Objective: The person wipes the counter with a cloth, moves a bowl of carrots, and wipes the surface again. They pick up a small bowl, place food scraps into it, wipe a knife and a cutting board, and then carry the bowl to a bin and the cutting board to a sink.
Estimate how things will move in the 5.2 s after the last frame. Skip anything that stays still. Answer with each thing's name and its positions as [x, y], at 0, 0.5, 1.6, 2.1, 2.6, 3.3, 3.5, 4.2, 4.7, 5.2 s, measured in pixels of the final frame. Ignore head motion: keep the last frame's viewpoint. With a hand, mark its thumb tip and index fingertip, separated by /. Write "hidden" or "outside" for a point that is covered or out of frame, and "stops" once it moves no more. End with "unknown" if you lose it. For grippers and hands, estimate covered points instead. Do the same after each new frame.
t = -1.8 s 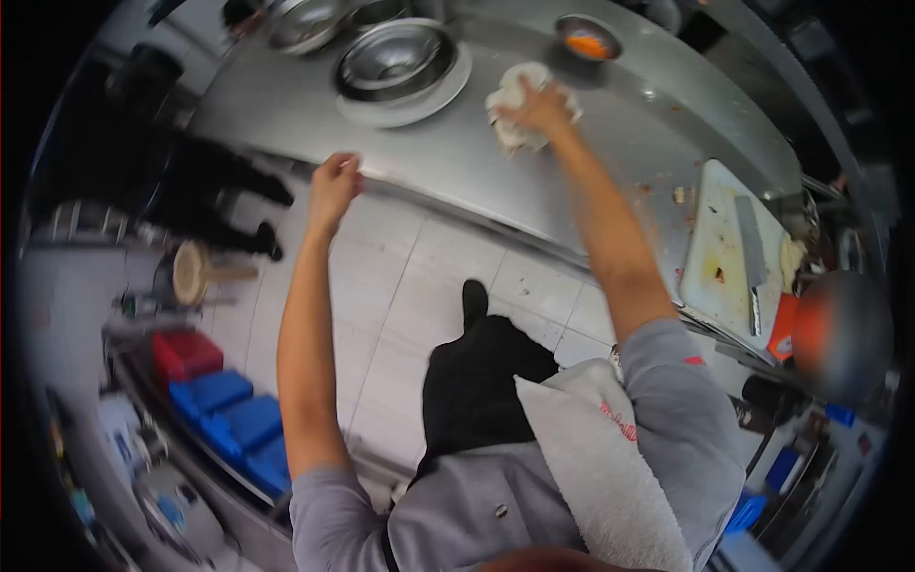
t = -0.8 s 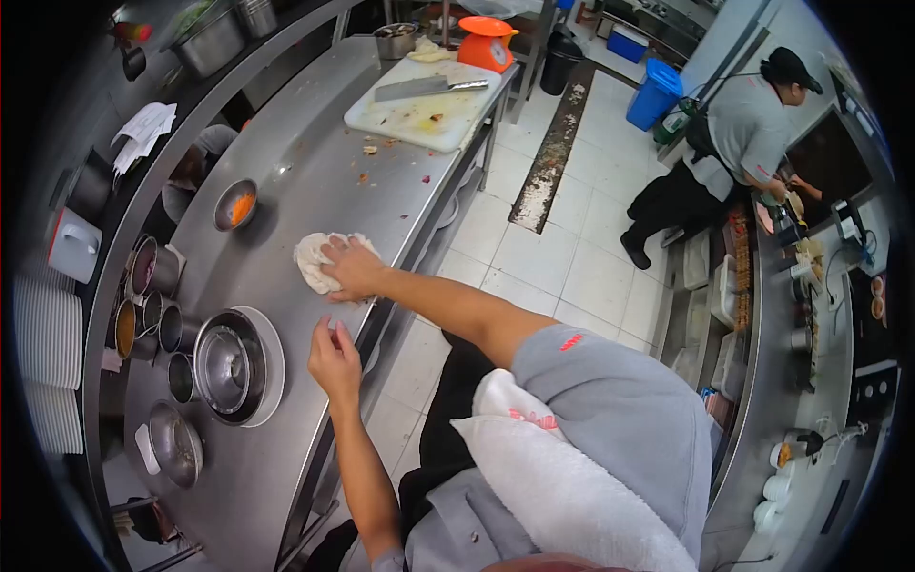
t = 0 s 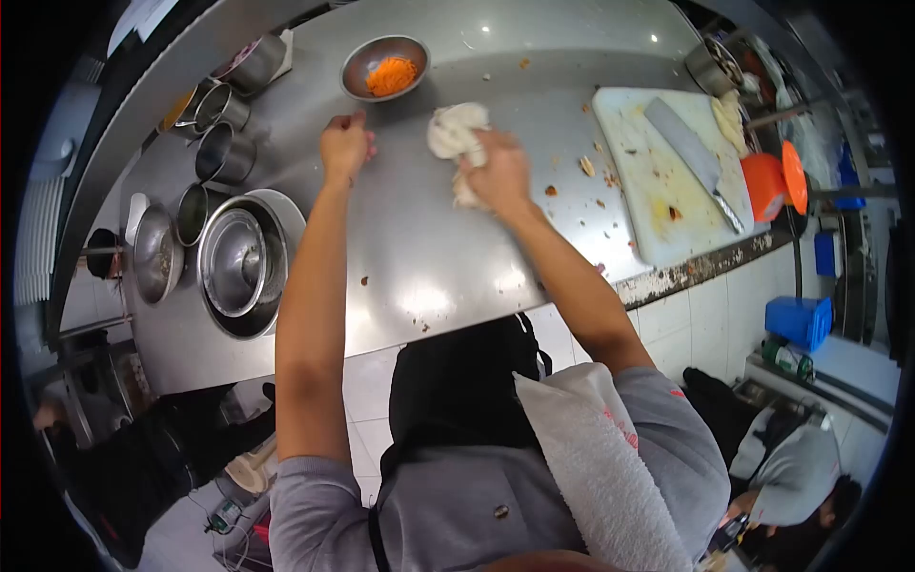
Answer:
white wiping cloth: [462, 143] [544, 57] [453, 224] [453, 196] [453, 191] [450, 192] [450, 192] [451, 189] [450, 193] [552, 93]
steel bowl of carrots: [386, 69] [394, 68] [359, 104] stops
small steel bowl: [233, 260] [233, 260] [233, 260] [235, 265] [236, 260] [224, 288] [223, 282] [220, 276] [217, 290] [202, 328]
left hand: [363, 106]/[362, 119] [361, 84]/[362, 97] [339, 276]/[349, 271] [209, 288]/[204, 299] [221, 300]/[213, 294] [198, 313]/[192, 317] [198, 308]/[194, 312] [192, 293]/[176, 290] [176, 292]/[173, 289] [177, 357]/[175, 355]
right hand: [461, 152]/[476, 128] [522, 32]/[547, 32] [459, 233]/[456, 197] [440, 216]/[444, 172] [444, 216]/[447, 173] [442, 217]/[443, 174] [444, 215]/[445, 172] [445, 215]/[446, 171] [453, 217]/[441, 174] [556, 92]/[555, 60]

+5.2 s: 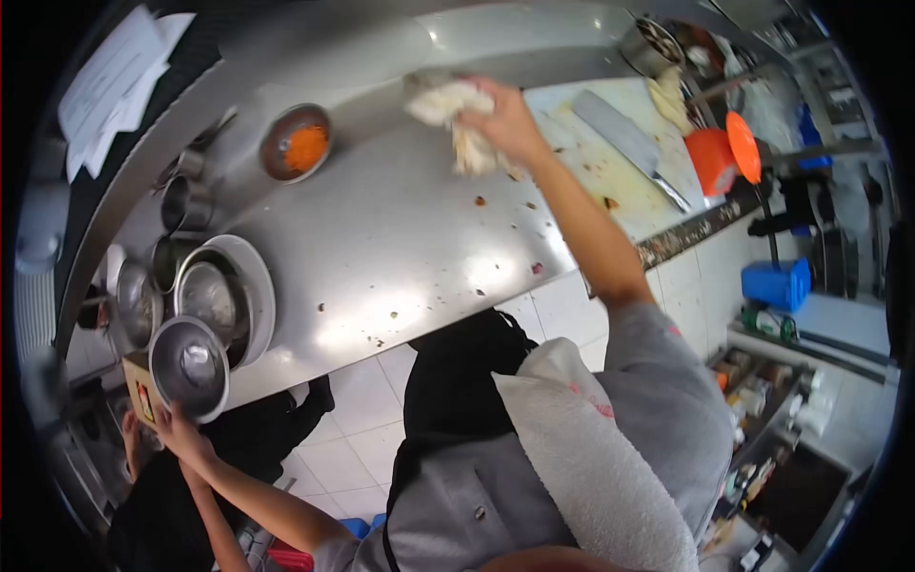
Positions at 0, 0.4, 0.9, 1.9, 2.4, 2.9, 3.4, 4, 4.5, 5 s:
white wiping cloth: [457, 114] [584, 64] [485, 86] [433, 109] [572, 11] [447, 26] outside [386, 55] [381, 226] [311, 296]
small steel bowl: [189, 368] [327, 445] [356, 378] [418, 406] [499, 425] [526, 380] [526, 376] [542, 350] [522, 360] [499, 404]
left hand: [171, 395]/[169, 394] [328, 476]/[325, 483] [340, 428]/[340, 439] [412, 430]/[414, 444] [507, 446]/[511, 457] [531, 412]/[538, 412] [539, 399]/[540, 406] [548, 377]/[548, 379] [523, 388]/[524, 390] [507, 425]/[506, 423]
right hand: [459, 114]/[459, 81] [558, 34]/[563, 26] [484, 72]/[467, 55] [439, 102]/[407, 89] [556, 5]/outside [441, 38]/[426, 28] outside [396, 65]/[372, 57] [379, 218]/[347, 229] [321, 295]/[296, 319]

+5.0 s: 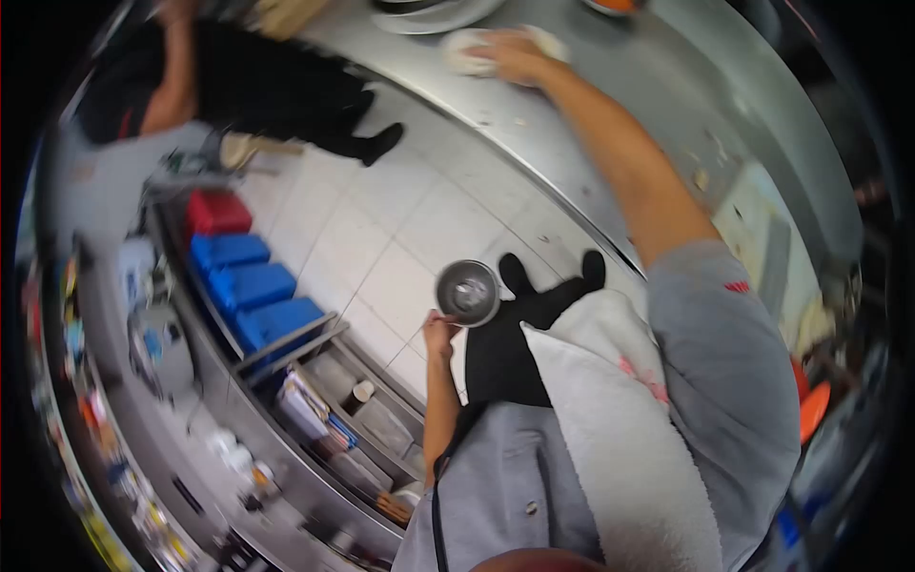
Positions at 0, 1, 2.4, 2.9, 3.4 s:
white wiping cloth: [497, 51] [754, 134] [639, 226] [696, 122] [606, 192]
small steel bowl: [467, 293] [565, 262] [587, 256] [581, 256] [576, 240]
left hand: [448, 314]/[449, 311] [539, 271]/[530, 269] [568, 263]/[568, 254] [557, 262]/[551, 258] [556, 245]/[548, 240]
right hand: [503, 60]/[468, 48] [741, 102]/[731, 81] [642, 230]/[670, 209] [692, 131]/[693, 101] [597, 209]/[593, 176]

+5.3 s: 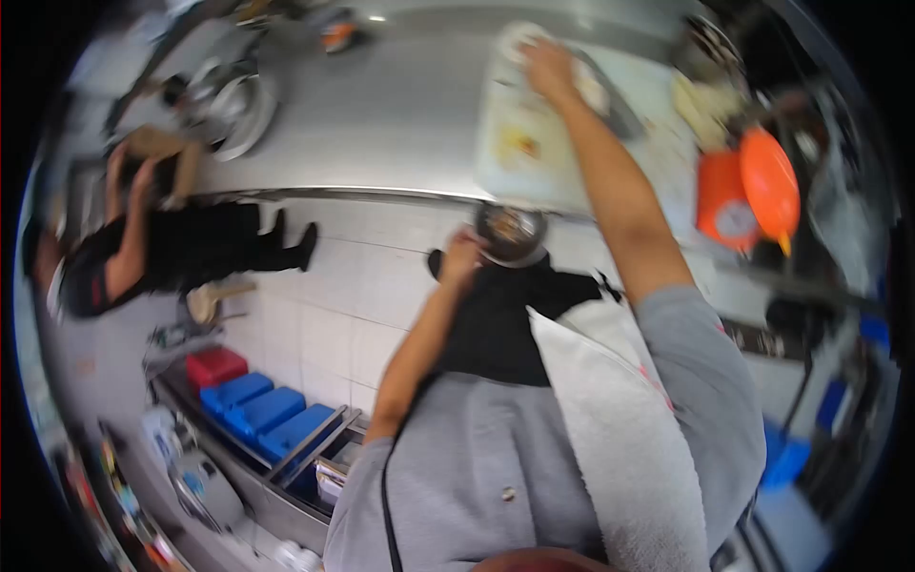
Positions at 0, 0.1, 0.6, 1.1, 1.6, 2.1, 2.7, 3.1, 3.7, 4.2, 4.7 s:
white wiping cloth: [540, 57] [545, 77] [534, 152] [497, 120] [510, 142] [536, 137] [517, 210] [546, 143] [554, 137] [573, 144] [573, 144]
steel cleaver: [612, 100] [612, 100] [612, 100] [612, 100] [612, 100] [612, 100] [612, 100] [612, 100] [612, 100] [614, 105] [497, 64]
left hand: [484, 239]/[482, 237] [488, 237]/[483, 235] [486, 231]/[482, 229] [491, 240]/[492, 236] [488, 245]/[485, 243] [495, 247]/[488, 247] [498, 250]/[495, 249] [499, 250]/[493, 252] [501, 248]/[496, 249] [496, 247]/[493, 245] [486, 247]/[481, 246]
right hand: [528, 59]/[520, 42] [533, 78]/[520, 61] [523, 170]/[508, 147] [512, 134]/[498, 102] [508, 165]/[482, 157] [556, 147]/[529, 123] [533, 216]/[506, 189] [542, 170]/[525, 146] [575, 156]/[564, 127] [641, 180]/[651, 173] [518, 134]/[529, 130]

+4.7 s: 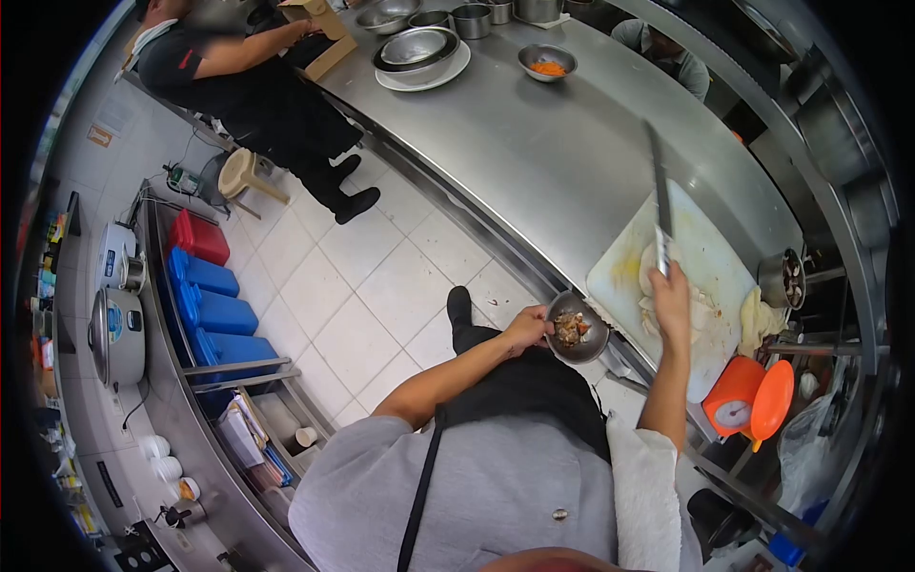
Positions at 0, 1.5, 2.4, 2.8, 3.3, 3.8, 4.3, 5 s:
white wiping cloth: [668, 295] [720, 269] [730, 311] [656, 364] [722, 264] [599, 346] [663, 266] [663, 266]
small steel bowl: [576, 326] [621, 382] [632, 392] [623, 390] [606, 364] [570, 348] [467, 289] [390, 244]
steel cleaver: [661, 200] [585, 181] stops
left hand: [554, 324]/[551, 321] [605, 372]/[603, 367] [620, 383]/[617, 375] [612, 378]/[615, 368] [586, 356]/[583, 352] [551, 341]/[550, 338] [443, 301]/[439, 297] [367, 260]/[369, 249]
right hand: [653, 267]/[656, 267] [716, 283]/[721, 258] [720, 305]/[739, 289] [656, 356]/[677, 336] [715, 256]/[726, 238] [611, 353]/[607, 322] [639, 240]/[646, 207] [566, 213]/[570, 191]

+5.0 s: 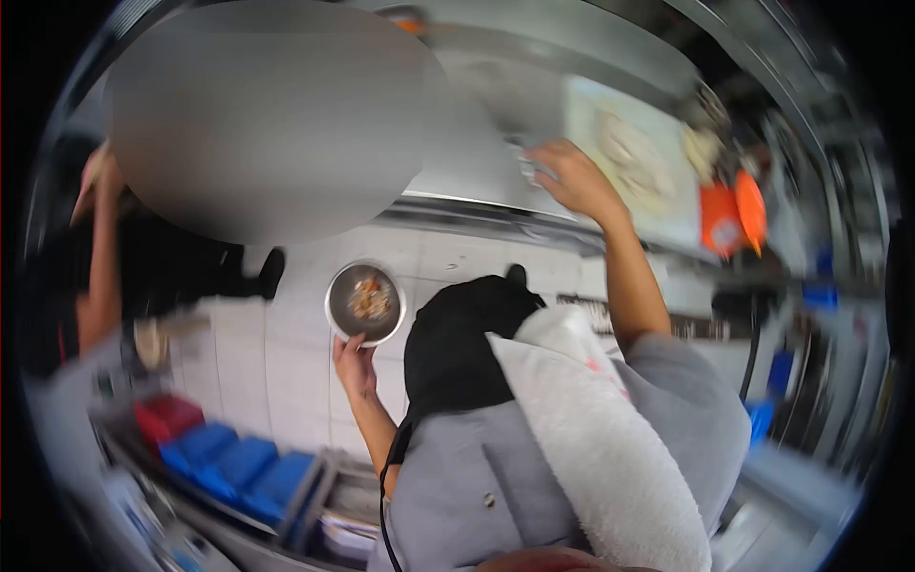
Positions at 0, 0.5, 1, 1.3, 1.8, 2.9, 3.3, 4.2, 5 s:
white wiping cloth: [633, 157] [636, 158] [688, 184] [646, 222] [599, 104] [718, 273] [679, 257] [602, 247] [394, 183]
small steel bowl: [366, 302] [478, 264] [606, 269] [597, 268] [546, 258] [596, 271] [615, 264] [546, 260] [386, 267]
left hand: [358, 332]/[349, 321] [460, 284]/[457, 272] [587, 269]/[588, 262] [597, 263]/[597, 256] [528, 273]/[529, 267] [577, 273]/[578, 268] [601, 263]/[602, 259] [535, 264]/[538, 256] [373, 289]/[371, 283]
right hand: [536, 169]/[526, 147] [620, 162]/[627, 133] [674, 196]/[684, 178] [631, 238]/[636, 208] [587, 113]/[582, 93] [715, 273]/[720, 258] [656, 268]/[669, 249] [597, 267]/[599, 236] [396, 204]/[384, 174]

